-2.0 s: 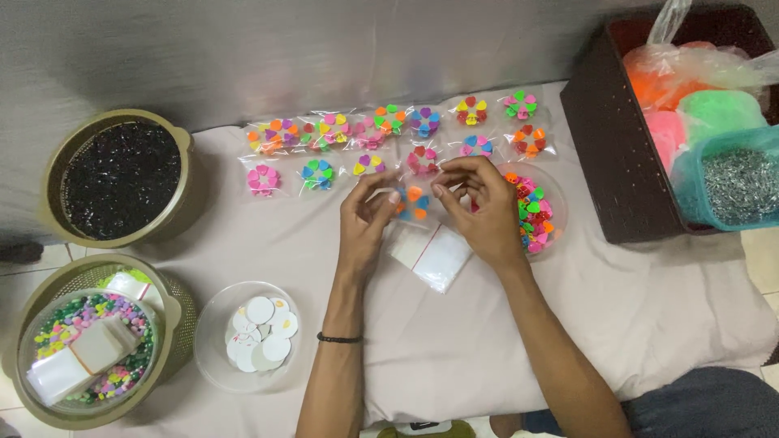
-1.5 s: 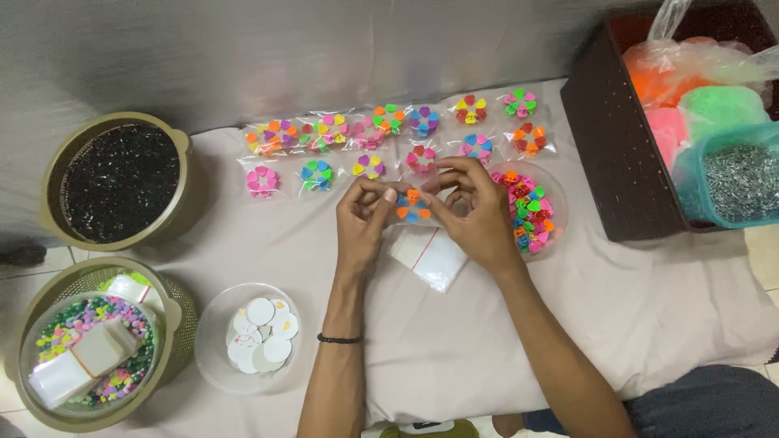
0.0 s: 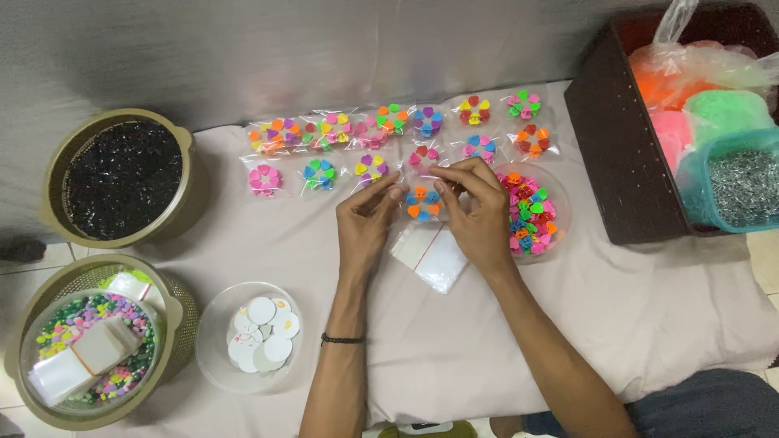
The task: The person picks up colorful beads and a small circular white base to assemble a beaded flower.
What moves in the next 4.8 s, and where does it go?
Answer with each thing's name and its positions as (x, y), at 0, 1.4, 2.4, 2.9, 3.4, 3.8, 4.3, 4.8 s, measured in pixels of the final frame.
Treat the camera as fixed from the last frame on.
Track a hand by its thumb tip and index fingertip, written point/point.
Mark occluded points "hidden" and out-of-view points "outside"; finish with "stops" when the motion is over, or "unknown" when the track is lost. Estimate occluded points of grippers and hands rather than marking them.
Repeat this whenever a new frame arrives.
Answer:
orange and blue flower in clear bag: (422, 203) (422, 212) (420, 216) (419, 218) (422, 209) (404, 196) (405, 180) (282, 197)
left hand: (403, 190)/(397, 172) (405, 195)/(406, 194) (403, 191)/(411, 198) (397, 187)/(411, 199) (404, 189)/(412, 177) (387, 184)/(383, 177) (338, 187)/(378, 178) (386, 188)/(393, 188)
right hand: (435, 178)/(429, 166) (421, 195)/(421, 198) (426, 195)/(431, 198) (427, 193)/(429, 199) (434, 184)/(436, 187) (406, 218)/(408, 179) (408, 203)/(409, 183) (294, 225)/(285, 203)

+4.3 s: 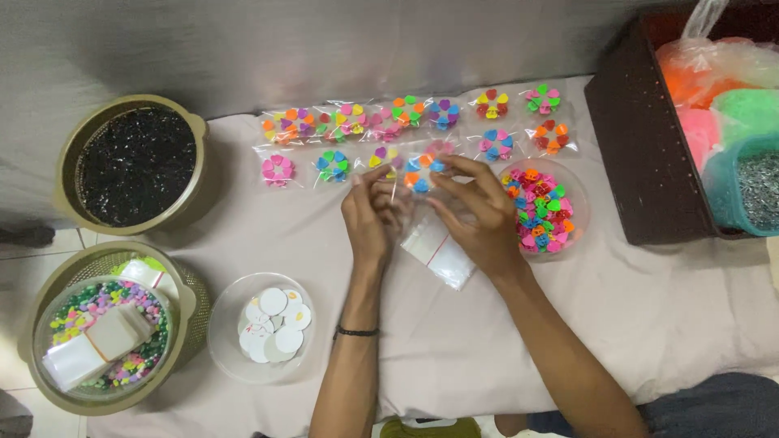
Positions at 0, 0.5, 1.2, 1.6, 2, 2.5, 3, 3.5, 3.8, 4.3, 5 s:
orange and blue flower in clear bag: (424, 173) (297, 188) (293, 176) (294, 170) (299, 166) stops
left hand: (354, 178)/(393, 171) (400, 181)/(407, 182) (393, 183)/(404, 181) (388, 182)/(400, 181) (387, 182)/(399, 181) (386, 181)/(399, 180) (395, 187)/(403, 181) (412, 198)/(419, 189) (406, 192)/(408, 174) (301, 341)/(289, 305) (239, 302)/(240, 298)
right hand: (427, 196)/(428, 176) (309, 216)/(301, 194) (305, 204)/(301, 173) (327, 195)/(307, 181) (304, 203)/(276, 162) (324, 197)/(285, 162) (343, 190)/(328, 171) (520, 198)/(512, 189) (509, 203)/(501, 191) (526, 182)/(516, 174) (531, 176)/(520, 172)

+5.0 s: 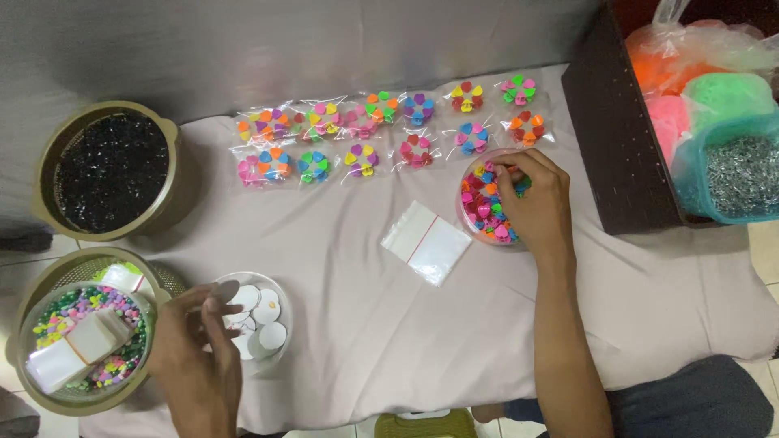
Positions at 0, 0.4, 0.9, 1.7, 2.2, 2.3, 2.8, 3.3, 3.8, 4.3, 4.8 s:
small round white base: (226, 291) (400, 188) (403, 193) (401, 194) (400, 193) (401, 194) (424, 200) (438, 201) (437, 202) (434, 198) (432, 196)
red heart-shaped bead: hidden hidden hidden hidden hidden hidden (460, 183) (453, 184) (450, 188) (444, 191) (452, 182)
left hand: (206, 301)/(209, 296) (388, 186)/(396, 175) (399, 181)/(406, 183) (392, 181)/(399, 186) (390, 181)/(397, 185) (390, 182)/(397, 186) (428, 202)/(429, 197) (432, 211)/(428, 200) (429, 213)/(429, 200) (426, 206)/(427, 194) (428, 201)/(427, 199)
right hand: (501, 167)/(491, 164) (497, 170)/(488, 165) (474, 205)/(466, 188) (472, 216)/(463, 184) (480, 190)/(477, 175) (479, 188)/(477, 172) (452, 182)/(448, 173) (448, 185)/(453, 187) (449, 191)/(452, 186) (446, 194)/(443, 187) (451, 189)/(453, 185)

